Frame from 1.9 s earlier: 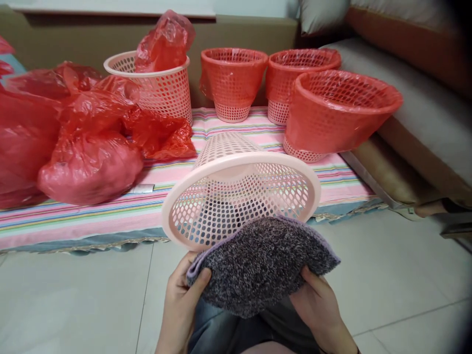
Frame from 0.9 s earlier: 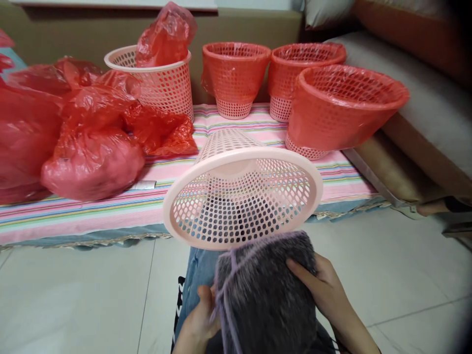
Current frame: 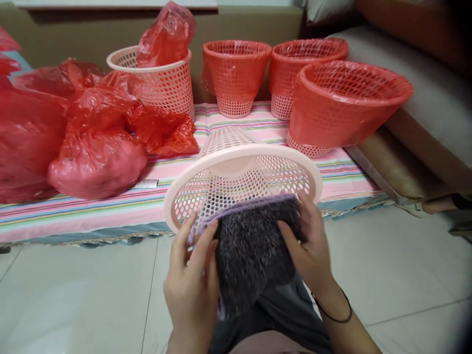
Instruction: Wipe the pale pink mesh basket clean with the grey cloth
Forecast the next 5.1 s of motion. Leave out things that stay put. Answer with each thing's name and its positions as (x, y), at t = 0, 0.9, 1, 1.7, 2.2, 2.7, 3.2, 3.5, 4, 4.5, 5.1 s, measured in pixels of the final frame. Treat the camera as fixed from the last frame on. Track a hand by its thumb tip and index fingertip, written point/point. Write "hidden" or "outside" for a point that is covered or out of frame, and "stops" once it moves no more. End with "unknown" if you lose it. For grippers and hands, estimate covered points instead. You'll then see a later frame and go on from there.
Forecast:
grey cloth with purple trim: (252, 251) (253, 241) (252, 240) (247, 242) (252, 247) (252, 247) (251, 241) (251, 248) (239, 268) (240, 244) (242, 236)
left hand: (208, 250)/(217, 229) (230, 220)/(232, 215) (228, 216)/(231, 214) (267, 235)/(267, 211) (264, 228)/(266, 207) (243, 218)/(245, 205) (226, 271)/(226, 253) (225, 266)/(232, 260) (217, 274)/(222, 272) (214, 253)/(213, 254) (237, 249)/(237, 234)
right hand: (283, 226)/(293, 196) (273, 256)/(276, 252) (273, 255)/(276, 258) (269, 266)/(270, 260) (276, 273)/(287, 287) (274, 271)/(286, 285) (283, 258)/(289, 277) (288, 271)/(290, 247) (278, 261)/(258, 254) (268, 249)/(261, 252) (265, 234)/(267, 251)

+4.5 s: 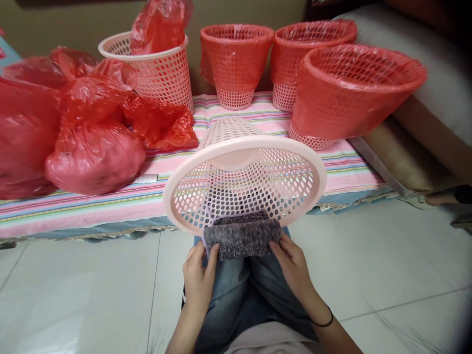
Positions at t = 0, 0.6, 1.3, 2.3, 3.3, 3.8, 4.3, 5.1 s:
pale pink mesh basket: (243, 177) (243, 177) (243, 177) (243, 177) (263, 175) (267, 177) (265, 179) (265, 181)
grey cloth with purple trim: (241, 237) (243, 230) (242, 230) (246, 233) (242, 172) (256, 241) (254, 241) (252, 241)
left hand: (216, 247)/(215, 248) (238, 242)/(238, 227) (234, 245)/(247, 224) (189, 249)/(169, 237) (235, 223)/(225, 211) (236, 231)/(223, 214) (232, 227)/(219, 209) (227, 231)/(221, 214)
right hand: (270, 242)/(262, 245) (266, 227)/(269, 244) (270, 238)/(249, 226) (267, 235)/(261, 223) (239, 189)/(233, 175) (263, 262)/(246, 237) unknown

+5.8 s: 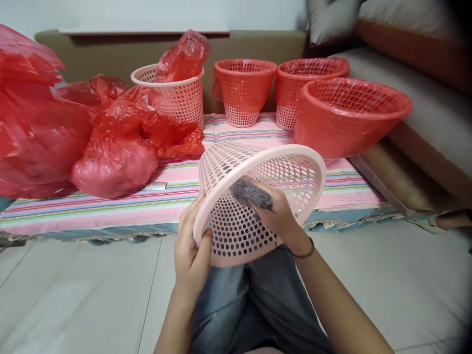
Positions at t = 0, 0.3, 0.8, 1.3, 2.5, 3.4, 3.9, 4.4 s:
pale pink mesh basket: (258, 201) (255, 198) (252, 196) (255, 193) (260, 197) (264, 195) stops
grey cloth with purple trim: (251, 194) (227, 197) (225, 199) (252, 275) (231, 200) (242, 211) (255, 276) (234, 189)
left hand: (209, 228)/(202, 202) (214, 226)/(204, 204) (208, 228)/(193, 211) (211, 223)/(202, 203) (229, 236)/(202, 220) (233, 241)/(212, 224) (225, 238)/(219, 223) (227, 236)/(213, 218)
right hand: (247, 202)/(240, 182) (223, 202)/(216, 188) (231, 216)/(217, 200) (261, 294)/(248, 269) (234, 205)/(226, 190) (249, 234)/(233, 211) (275, 318)/(241, 272) (238, 196)/(225, 178)

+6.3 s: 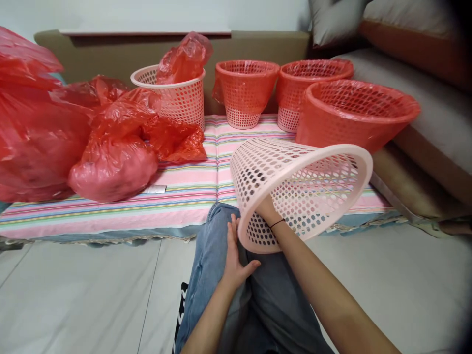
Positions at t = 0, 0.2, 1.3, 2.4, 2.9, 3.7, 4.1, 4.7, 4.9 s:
pale pink mesh basket: (297, 193) (278, 194) hidden (255, 197) (257, 197) (258, 197) (266, 200) (265, 200) (265, 195)
grey cloth with purple trim: (257, 197) (246, 190) (250, 277) (229, 192) (245, 250) (246, 184) (245, 199) (251, 253) (244, 244)
left hand: (259, 260)/(233, 222) (249, 243)/(236, 228) unknown
right hand: (247, 198)/(241, 185) (239, 201)/(235, 185) (260, 306)/(236, 271) (229, 204)/(220, 188) (256, 279)/(232, 248) (249, 198)/(238, 180) (250, 217)/(237, 197) (262, 285)/(240, 251) (250, 269)/(234, 242)

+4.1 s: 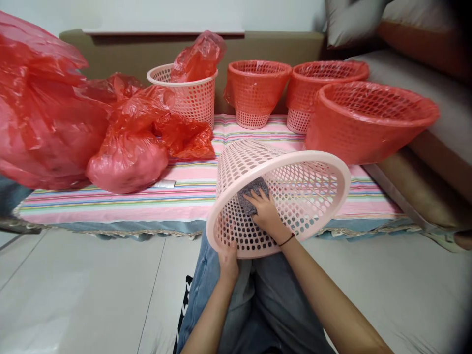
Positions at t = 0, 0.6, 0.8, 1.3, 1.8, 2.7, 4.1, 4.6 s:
pale pink mesh basket: (275, 199) (273, 199) (274, 193) (260, 197) stops
grey cloth with purple trim: (253, 197) (257, 249) (251, 240) (245, 233) (250, 184) (239, 197) hidden (237, 185)
right hand: (257, 214)/(245, 195) (267, 281)/(247, 246) (256, 265)/(241, 237) (247, 243)/(240, 223) (251, 195)/(242, 184) (242, 214)/(231, 199) unknown

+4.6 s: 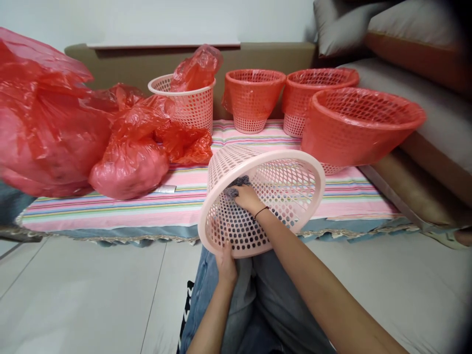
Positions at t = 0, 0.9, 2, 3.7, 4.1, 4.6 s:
pale pink mesh basket: (259, 200) (263, 202) (270, 211) (265, 203) stops
grey cloth with purple trim: (235, 189) (263, 272) (230, 204) (235, 198) (243, 244) (263, 255)
left hand: (225, 239)/(206, 224) (228, 242)/(209, 227) (218, 228)/(226, 198) (214, 225)/(214, 199) (216, 225)/(213, 201) (219, 225)/(213, 200)
right hand: (235, 197)/(229, 189) (273, 298)/(251, 266) (228, 205)/(220, 192) (236, 210)/(223, 194) (256, 275)/(232, 243) (273, 270)/(259, 241)

